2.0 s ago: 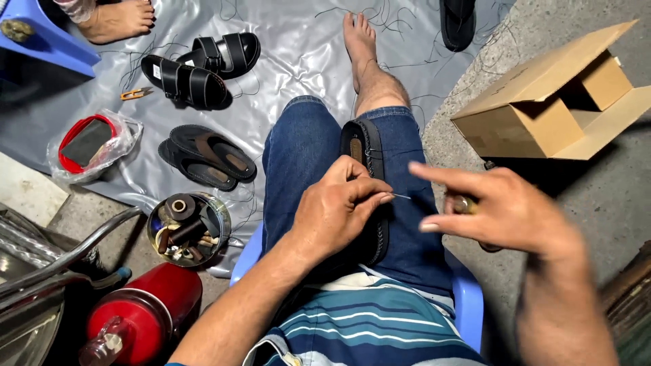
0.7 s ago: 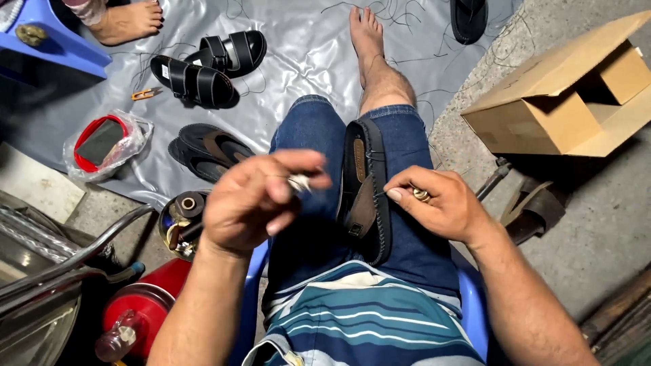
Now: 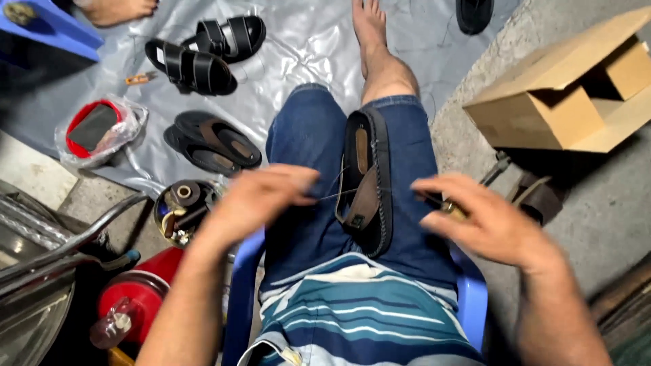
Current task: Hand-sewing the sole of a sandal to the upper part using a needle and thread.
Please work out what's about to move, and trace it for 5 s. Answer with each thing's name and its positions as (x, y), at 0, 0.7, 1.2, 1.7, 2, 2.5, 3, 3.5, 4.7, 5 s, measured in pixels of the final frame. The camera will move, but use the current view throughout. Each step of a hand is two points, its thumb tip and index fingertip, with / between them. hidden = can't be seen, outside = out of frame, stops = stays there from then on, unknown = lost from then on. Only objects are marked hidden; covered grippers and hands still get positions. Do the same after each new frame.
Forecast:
sewing awl: (451, 208) (422, 197) hidden hidden hidden hidden (437, 191) hidden (424, 188) (427, 190)
sewing thread: (339, 194) (310, 201) (293, 205) (288, 201) (344, 197) (358, 178) (401, 191) (385, 180) (333, 183) (383, 189)
left hand: (303, 183)/(303, 197) (372, 203)/(370, 197) (386, 208)/(386, 191) (377, 207)/(381, 190) (327, 207)/(334, 202) (347, 183)/(347, 163) (339, 189)/(372, 166) (376, 186)/(378, 179) (281, 190)/(293, 197) (346, 197)/(359, 174)
right hand: (429, 219)/(416, 193) (414, 198)/(390, 183) (409, 187)/(390, 179) (389, 184)/(382, 177) (385, 191)/(378, 178) (390, 197)/(377, 178) (460, 196)/(420, 171) (397, 192)/(382, 178) (395, 187)/(390, 183) (390, 188)/(386, 185)

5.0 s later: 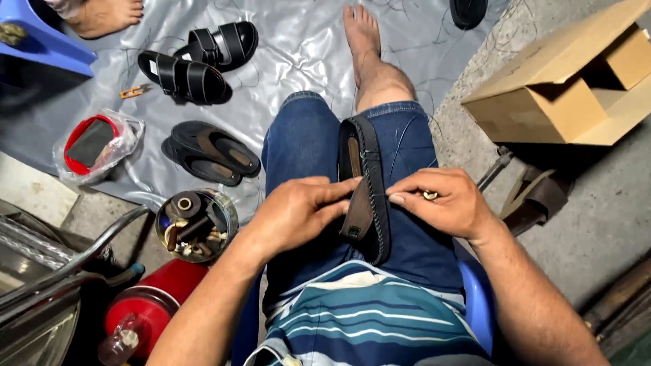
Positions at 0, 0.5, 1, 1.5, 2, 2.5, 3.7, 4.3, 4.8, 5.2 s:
sewing awl: (430, 194) hidden hidden hidden hidden hidden hidden (426, 185) (438, 188) (398, 200)
sewing thread: (384, 194) (319, 196) (404, 153) (402, 156) (403, 152) (407, 169) hidden (382, 185) (319, 199) (303, 213)
left hand: (347, 205)/(360, 180) (228, 164)/(233, 177) (358, 212)/(357, 195) (373, 212)/(374, 197) (351, 202)/(361, 195) (345, 198)/(352, 169) (354, 213)/(361, 192) (344, 204)/(360, 171) (244, 193)/(254, 205) (358, 214)/(359, 171)
right hand: (392, 193)/(387, 190) (465, 171)/(451, 141) (407, 198)/(377, 187) (389, 208)/(382, 183) (387, 203)/(377, 185) (463, 204)/(416, 175) unknown

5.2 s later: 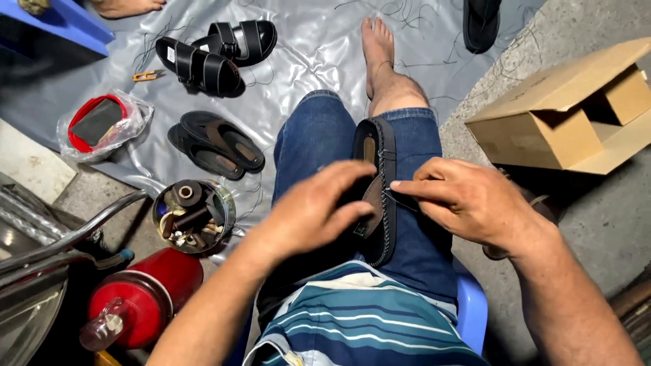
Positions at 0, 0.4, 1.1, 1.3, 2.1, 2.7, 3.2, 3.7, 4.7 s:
black sandal with brown strap: (374, 191) (375, 176) (364, 169) (368, 175) (375, 182) (380, 182) (378, 185) (373, 188) (369, 186)
sewing awl: (409, 201) hidden hidden hidden hidden (468, 211) (422, 208) hidden hidden
sewing thread: (316, 205) (296, 219) (287, 211) (280, 205) (356, 200) (419, 196) (393, 202) (403, 191) (329, 177)
left hand: (372, 210)/(375, 169) (396, 204)/(393, 196) (388, 200)/(383, 189) (370, 203)/(372, 192) (365, 201)/(403, 168) (399, 197)/(403, 189) (378, 213)/(386, 208) (347, 204)/(356, 180) (250, 151)/(242, 143)
right hand: (421, 198)/(394, 185) (415, 206)/(400, 181) (398, 186)/(391, 177) (397, 186)/(391, 176) (409, 204)/(396, 185) (435, 231)/(423, 177) (404, 211)/(403, 204) (454, 171)/(456, 149) (420, 201)/(399, 169)

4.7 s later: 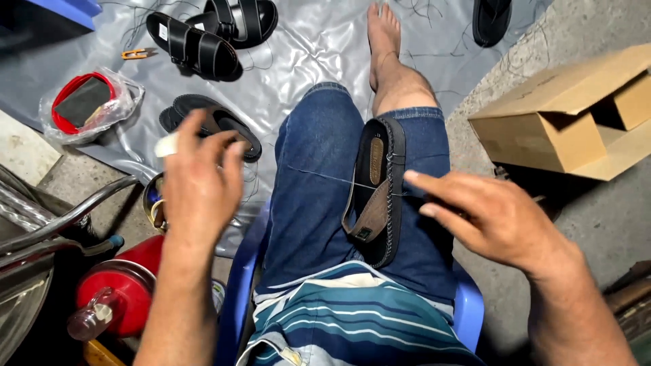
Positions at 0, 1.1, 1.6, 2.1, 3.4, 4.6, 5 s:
sewing thread: (331, 178) (367, 197) (379, 192) (416, 199) (394, 206) hidden (293, 199)
left hand: (249, 151)/(241, 142) (350, 209)/(353, 200) (366, 191)/(373, 175) (391, 216)/(396, 166) (359, 206)/(365, 189) (352, 185)/(353, 170) (389, 204)/(386, 197)
right hand: (428, 210)/(408, 176) (406, 209)/(399, 189) (406, 209)/(397, 188) (475, 222)/(437, 184) (446, 195)/(439, 174) (433, 208)/(405, 190) (433, 203)/(404, 184)

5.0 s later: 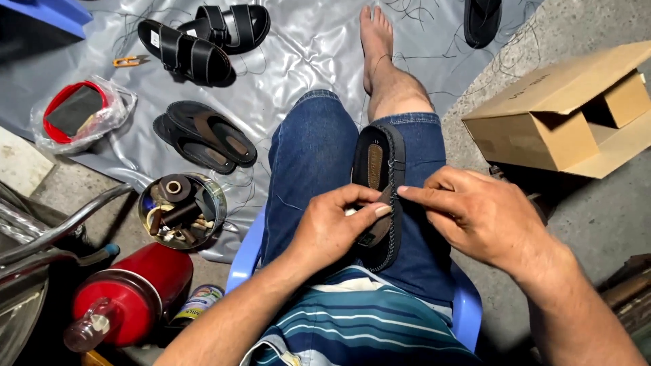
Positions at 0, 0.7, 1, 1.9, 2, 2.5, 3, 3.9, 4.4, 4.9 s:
black sandal with brown strap: (378, 196) (365, 171) (375, 183) (376, 193) (377, 191) (384, 203) stops
sewing awl: hidden hidden hidden hidden hidden hidden (439, 234) (442, 217) (446, 194) (461, 187)
sewing thread: (290, 206) (281, 208) (289, 227) (380, 194) (385, 196) (410, 203) (392, 215) (372, 199) (398, 195) (359, 202)
left hand: (386, 210)/(383, 203) (384, 196)/(386, 207) (402, 220)/(401, 197) (364, 203)/(370, 181) (367, 207)/(384, 182) (385, 216)/(404, 184) (388, 216)/(396, 207) (357, 218)/(362, 192) (380, 218)/(386, 185) (338, 207)/(356, 180)
right hand: (429, 208)/(400, 190) (405, 192)/(402, 185) (421, 199)/(414, 190) (405, 214)/(396, 193) (405, 213)/(396, 195) (471, 227)/(433, 193) (405, 225)/(402, 228) (423, 211)/(428, 180) (415, 193)/(412, 194) (428, 190)/(422, 174)

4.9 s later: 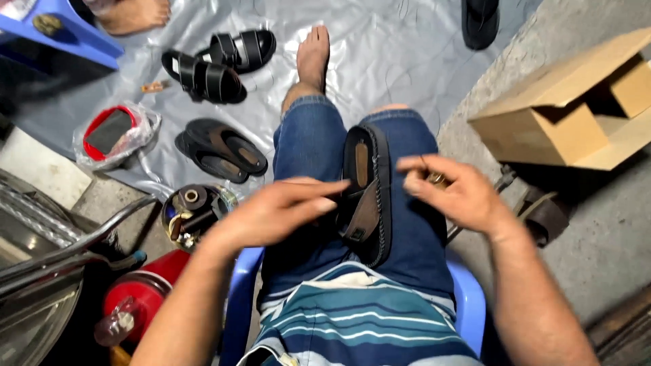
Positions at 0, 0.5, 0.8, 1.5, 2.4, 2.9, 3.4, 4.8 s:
sewing awl: (437, 179) (416, 197) hidden hidden hidden (434, 191) (444, 191) hidden
sewing thread: (344, 198) (304, 205) (280, 210) hidden (386, 188) (402, 186) (392, 200) (322, 195)
left hand: (319, 200)/(337, 176) (362, 209)/(365, 178) (368, 208)/(369, 201) (364, 210)/(365, 196) (357, 195)/(367, 174) (383, 195)/(385, 189) (373, 210)/(376, 205) (256, 165)/(245, 162)
right hand: (407, 183)/(402, 169) (413, 197)/(382, 187) (409, 197)/(382, 183) (388, 195)/(382, 181) (446, 207)/(405, 184) (408, 203)/(402, 164) (430, 190)/(429, 187) (451, 201)/(427, 177)

